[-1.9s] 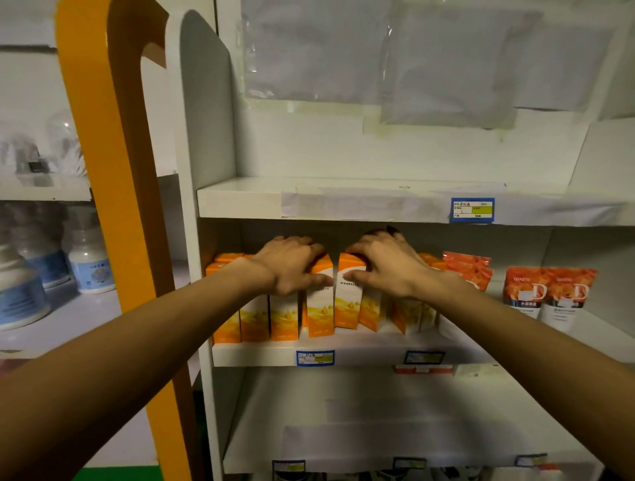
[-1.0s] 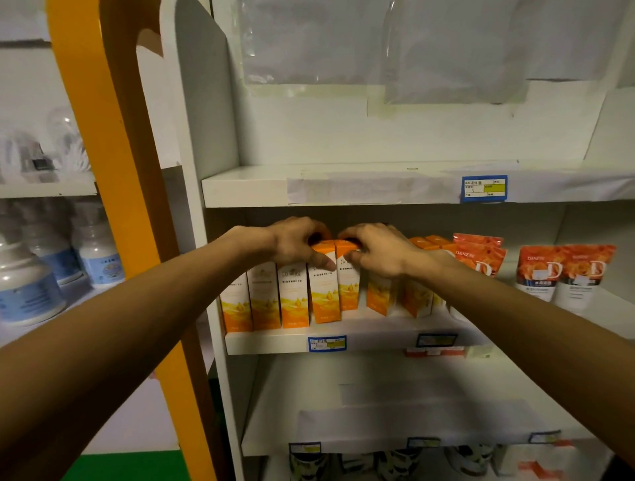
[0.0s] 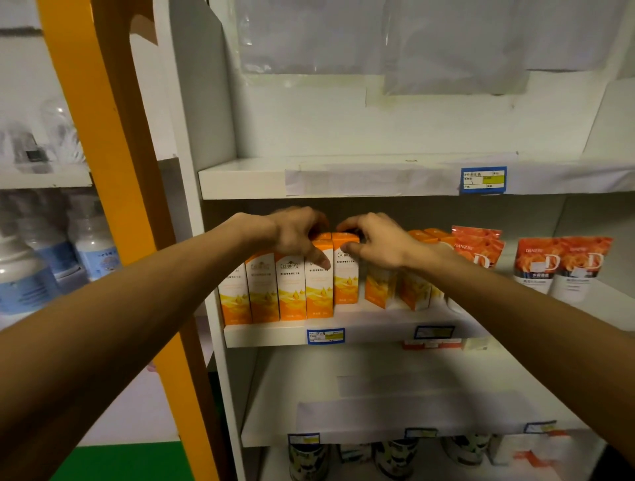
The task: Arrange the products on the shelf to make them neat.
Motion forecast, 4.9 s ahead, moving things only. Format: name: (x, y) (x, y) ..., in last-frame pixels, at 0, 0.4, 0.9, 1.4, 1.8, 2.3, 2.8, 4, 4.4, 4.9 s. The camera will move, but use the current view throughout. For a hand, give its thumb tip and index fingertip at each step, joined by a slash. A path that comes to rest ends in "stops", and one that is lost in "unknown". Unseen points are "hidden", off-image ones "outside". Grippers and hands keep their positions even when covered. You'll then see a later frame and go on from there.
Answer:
orange and white carton: (380, 282) (380, 282) (380, 282) (380, 282) (383, 270) (371, 276) (363, 277) (349, 279) stops
orange and white carton: (415, 287) (415, 287) (415, 287) (415, 287) (415, 287) (415, 287) (415, 287) (415, 287) (418, 270) (415, 268)
orange and white carton: (438, 286) (438, 286) (438, 286) (438, 286) (438, 286) (438, 286) (438, 286) (438, 286) (438, 286) (433, 273)
left hand: (330, 266)/(327, 234) (324, 273)/(323, 244) (322, 272)/(322, 247) (323, 276)/(322, 249) (358, 262)/(346, 237) (346, 283)/(346, 239) (353, 269)/(346, 241) (367, 257)/(351, 232) (361, 261)/(357, 228) (360, 264)/(359, 229)
right hand: (342, 247)/(337, 227) (336, 253)/(330, 229) (334, 247)/(329, 233) (348, 244)/(341, 212) (378, 247)/(389, 236) (369, 253)/(361, 225) (360, 253)/(356, 228) (399, 239)/(409, 216) (405, 253)/(408, 230) (406, 258)/(399, 229)

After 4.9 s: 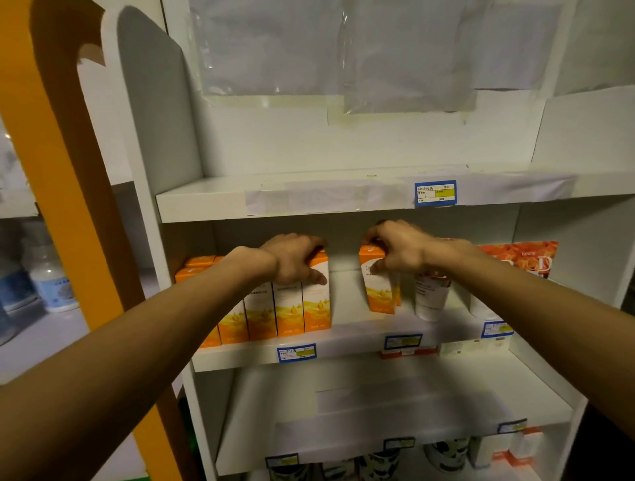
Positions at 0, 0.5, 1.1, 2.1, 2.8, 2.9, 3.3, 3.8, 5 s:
orange and white carton: (377, 281) (348, 287) (348, 288) (354, 290) (347, 291) stops
orange and white carton: (395, 284) (359, 254) (333, 272) (336, 280) (338, 250) stops
left hand: (327, 278)/(325, 243) (326, 278)/(323, 247) (325, 278)/(324, 247) (323, 280)/(328, 243) (324, 281)/(326, 242) (324, 281)/(326, 243) (326, 287)/(327, 244) (314, 288)/(313, 251) (305, 294)/(303, 252)
right hand: (371, 271)/(364, 241) (348, 270)/(351, 230) (343, 284)/(348, 254) (343, 288)/(338, 265) (344, 284)/(339, 265) (342, 279)/(340, 265) (340, 285)/(340, 265) (333, 291)/(325, 275) (327, 295)/(326, 269)

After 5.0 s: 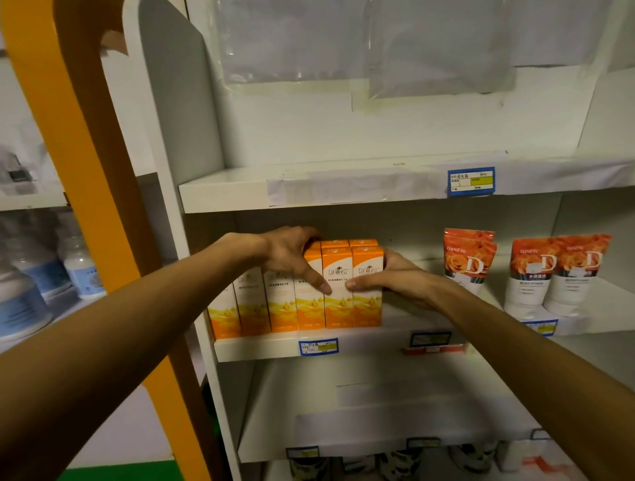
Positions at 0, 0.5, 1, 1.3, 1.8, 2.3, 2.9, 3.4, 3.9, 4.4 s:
orange and white tube: (467, 268) (467, 268) (467, 268) (467, 268) (467, 268) (467, 268) (467, 268) (477, 277) (468, 279) (434, 282)
orange and white tube: (469, 234) (469, 234) (469, 234) (469, 234) (469, 234) (469, 234) (469, 234) (466, 235) (474, 262) (466, 271)
left hand: (327, 288)/(326, 244) (286, 298)/(294, 259) (280, 298)/(288, 266) (280, 299)/(288, 265) (286, 301)/(291, 259) (328, 286)/(316, 226) (422, 275)/(411, 228) (462, 266)/(447, 231) (456, 257)/(446, 249) (422, 261)/(412, 255)
right hand: (350, 289)/(349, 262) (308, 289)/(304, 232) (305, 294)/(304, 255) (305, 294)/(304, 256) (305, 300)/(302, 255) (343, 257)/(356, 206) (471, 256)/(476, 228) (477, 245)/(471, 244) (487, 240)/(475, 227) (479, 243)/(468, 232)

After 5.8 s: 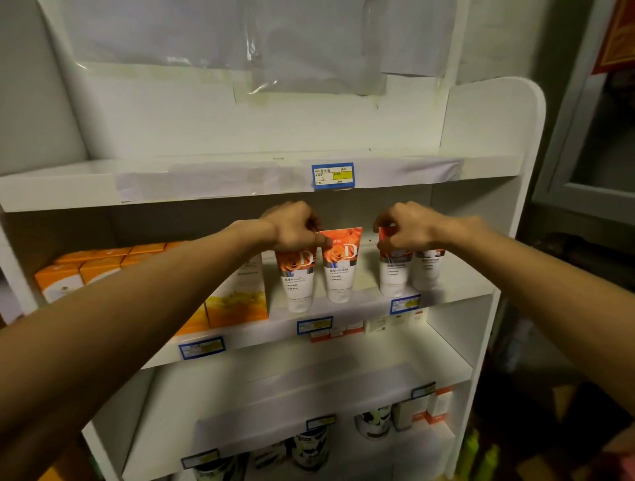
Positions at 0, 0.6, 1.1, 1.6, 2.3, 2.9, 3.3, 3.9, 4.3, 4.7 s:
orange and white tube: (395, 262) (386, 261) (380, 262) stops
orange and white tube: (429, 260) (429, 260) (429, 260) (429, 260) (429, 260) (427, 254) (414, 254) (411, 253) (411, 261) (411, 261)
left hand: (332, 241)/(322, 233) (331, 241)/(322, 246) (331, 240)/(321, 244) (331, 240)/(323, 242) (352, 240)/(341, 234) (376, 245)/(367, 234) (377, 245)/(369, 233) (380, 242)/(362, 233) (346, 238)/(330, 236) (331, 255)/(324, 247)
right hand: (380, 246)/(375, 228) (372, 236)/(366, 232) (371, 235)/(361, 230) (361, 230)/(356, 231) (401, 228)/(402, 217) (412, 257)/(425, 220) (399, 256)/(413, 217) (396, 256)/(412, 216) (381, 246)/(387, 202) (351, 242)/(351, 232)

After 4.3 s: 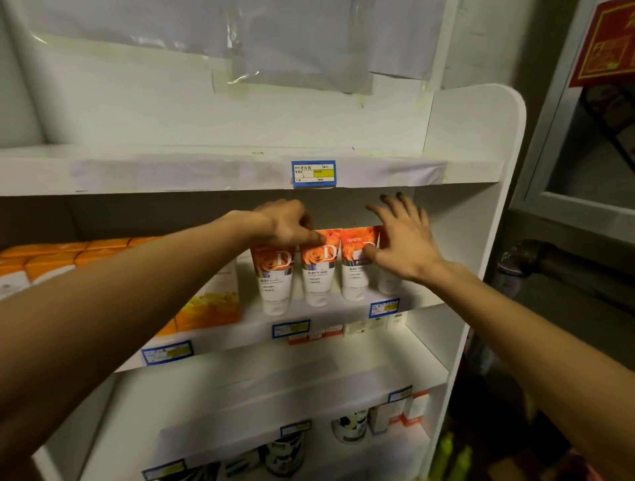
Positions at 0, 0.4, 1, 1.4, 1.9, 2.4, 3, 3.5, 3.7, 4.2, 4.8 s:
left hand: (326, 239)/(310, 236) (310, 256)/(303, 248) (309, 254)/(299, 250) (309, 253)/(301, 250) (309, 254)/(303, 248) (307, 245)/(298, 244) (298, 241)/(294, 249) (294, 240)/(289, 247) (297, 242)/(292, 249) (299, 248)/(292, 249) (317, 244)/(310, 246)
right hand: (361, 249)/(369, 203) (330, 244)/(331, 233) (338, 236)/(334, 235) (338, 235)/(335, 238) (338, 229)/(332, 237) (341, 229)/(336, 224) (334, 234)/(331, 231) (331, 231)/(326, 230) (333, 231)/(329, 231) (336, 233)/(337, 226) (375, 233)/(368, 226)

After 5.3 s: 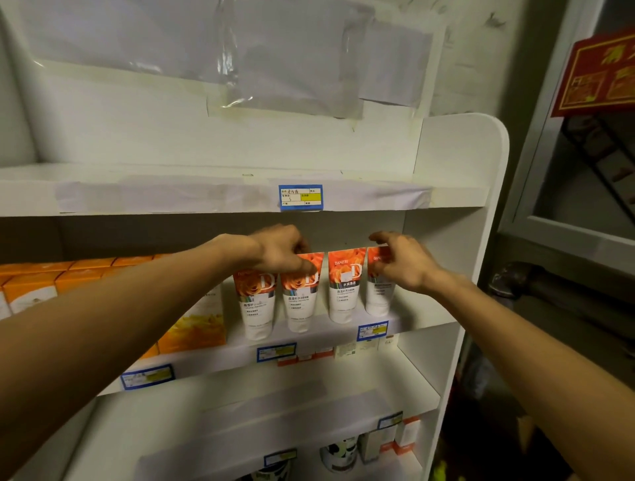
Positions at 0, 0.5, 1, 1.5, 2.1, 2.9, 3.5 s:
left hand: (316, 266)/(310, 263) (346, 260)/(336, 254) (354, 258)/(342, 247) (319, 249)/(304, 219) (181, 268)/(166, 240) (111, 312)/(118, 252) (59, 350)/(39, 257)
right hand: (371, 266)/(371, 236) (368, 275)/(378, 234) (368, 274)/(375, 228) (333, 256)/(343, 226) (210, 288)/(216, 240) (166, 292)/(178, 244) (142, 332)/(180, 270)

